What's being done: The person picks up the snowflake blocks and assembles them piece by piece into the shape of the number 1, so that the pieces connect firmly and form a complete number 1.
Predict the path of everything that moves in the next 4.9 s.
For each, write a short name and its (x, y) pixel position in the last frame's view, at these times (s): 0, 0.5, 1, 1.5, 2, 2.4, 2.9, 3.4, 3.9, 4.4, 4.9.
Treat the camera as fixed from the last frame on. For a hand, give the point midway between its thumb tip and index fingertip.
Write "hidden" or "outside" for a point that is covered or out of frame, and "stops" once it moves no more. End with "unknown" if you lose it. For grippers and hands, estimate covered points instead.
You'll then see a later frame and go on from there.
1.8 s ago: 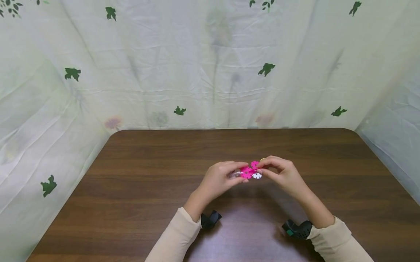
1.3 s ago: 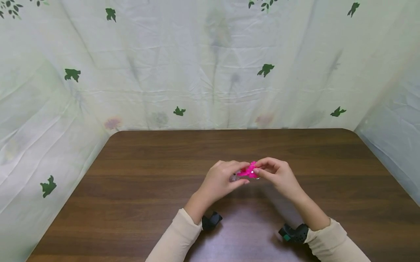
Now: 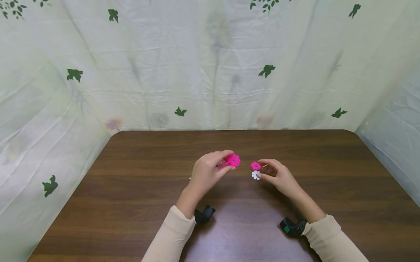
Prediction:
chain of interlocked snowflake blocks: (230, 161) (230, 161) (230, 161) (232, 162) (236, 167) (239, 170) (241, 172) (242, 174) (242, 173) (240, 174) (239, 175)
left hand: (228, 161) (227, 161) (227, 162) (229, 163) (233, 167) (237, 171) (239, 173) (241, 174) stops
right hand: (252, 169) (250, 177) (250, 181) (250, 175) (252, 170) (252, 169) (251, 171) (251, 173) (251, 173) (250, 173) (247, 174)

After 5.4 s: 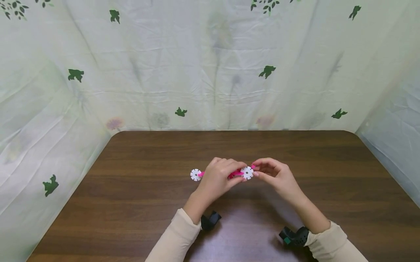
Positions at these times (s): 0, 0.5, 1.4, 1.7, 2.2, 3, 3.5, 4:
chain of interlocked snowflake blocks: (235, 174) (226, 168) (223, 167) (224, 167) (224, 167) (227, 169) stops
white snowflake block: (247, 172) (238, 165) (236, 163) (236, 164) (237, 164) (240, 166) stops
yellow-green snowflake block: (264, 162) (264, 162) (264, 168) (266, 169) (265, 163) (254, 165) (253, 167) (251, 168)
joined white and pink snowflake block pair: (198, 175) (190, 173) (188, 173) (188, 173) (189, 173) (191, 174) (194, 175) (194, 176)
left hand: (240, 173) (231, 166) (229, 164) (229, 165) (230, 165) (232, 167) (236, 169) (235, 169)
right hand: (248, 170) (262, 160) (259, 165) (259, 168) (259, 162) (250, 165) (248, 170) (247, 169)

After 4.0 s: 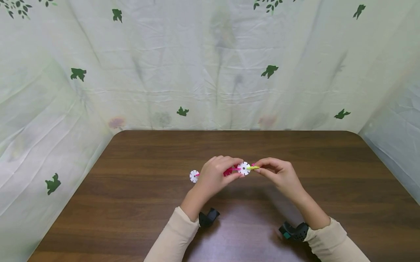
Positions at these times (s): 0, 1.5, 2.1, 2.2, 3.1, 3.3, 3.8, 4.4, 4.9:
white snowflake block: (243, 168) (239, 172) (230, 165) (229, 165) (229, 164) (228, 164) (229, 165) (234, 168) (237, 171)
yellow-green snowflake block: (253, 168) (248, 170) (240, 162) (238, 162) (238, 161) (238, 161) (239, 162) (243, 166) (246, 168)
pink snowflake block: (255, 165) (255, 165) (255, 165) (255, 165) (258, 172) (259, 175) (260, 168) stops
joined white and pink snowflake block pair: (196, 176) (194, 179) (187, 177) (186, 177) (186, 177) (186, 177) (186, 177) (190, 179) (193, 182)
right hand: (249, 169) (244, 170) (254, 161) (254, 162) (252, 172) (253, 174) (255, 167) (254, 165) (252, 169)

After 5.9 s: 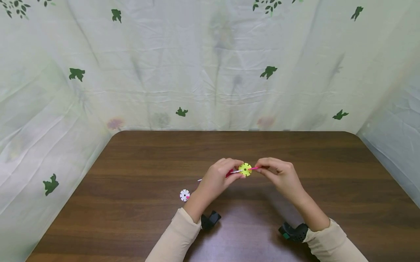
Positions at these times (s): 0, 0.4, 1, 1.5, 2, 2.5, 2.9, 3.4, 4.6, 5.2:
chain of interlocked snowflake blocks: (232, 172) (232, 172) (233, 173) (233, 173) (229, 170) (234, 174) (232, 171) (234, 168) (240, 163) (238, 168)
white snowflake block: (236, 172) (236, 172) (237, 172) (237, 172) (233, 170) (238, 173) (239, 170) (242, 168) (255, 163) (256, 167)
yellow-green snowflake block: (245, 170) (246, 169) (246, 170) (246, 171) (243, 168) (248, 171) (249, 170) (252, 167) (266, 161) (266, 165)
pink snowflake block: (256, 167) (256, 168) (257, 169) (256, 171) (253, 166) (258, 172) (259, 170) (263, 168) (276, 163) (277, 166)
joined white and pink snowflake block pair: (186, 195) (186, 195) (186, 195) (186, 195) (186, 195) (186, 195) (186, 195) (186, 195) (204, 169) (207, 171)
left hand: (238, 172) (238, 171) (239, 172) (238, 172) (235, 170) (240, 173) (229, 168) (193, 181) (203, 171) (205, 174)
right hand: (250, 171) (250, 170) (245, 172) (243, 171) (243, 170) (243, 172) (245, 170) (248, 167) (261, 161) (262, 165)

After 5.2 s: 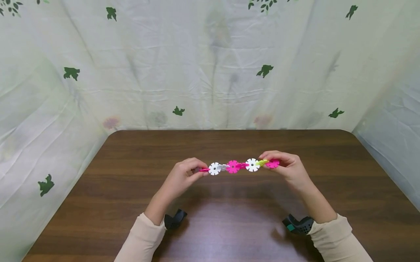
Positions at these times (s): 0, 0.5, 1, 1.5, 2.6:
chain of interlocked snowflake blocks: (234, 167) (235, 170) (237, 168) (241, 165) (240, 184)
white snowflake block: (253, 165) (253, 166) (255, 161) (252, 157) (239, 169)
yellow-green snowflake block: (262, 163) (263, 164) (263, 157) (258, 151) (238, 162)
pink snowflake block: (273, 164) (273, 165) (272, 156) (268, 148) (240, 154)
joined white and pink snowflake block pair: (203, 170) (203, 174) (207, 176) (218, 191) (244, 216)
left hand: (202, 173) (205, 174) (211, 177) (217, 185) (234, 206)
right hand: (258, 164) (258, 165) (258, 157) (258, 148) (234, 155)

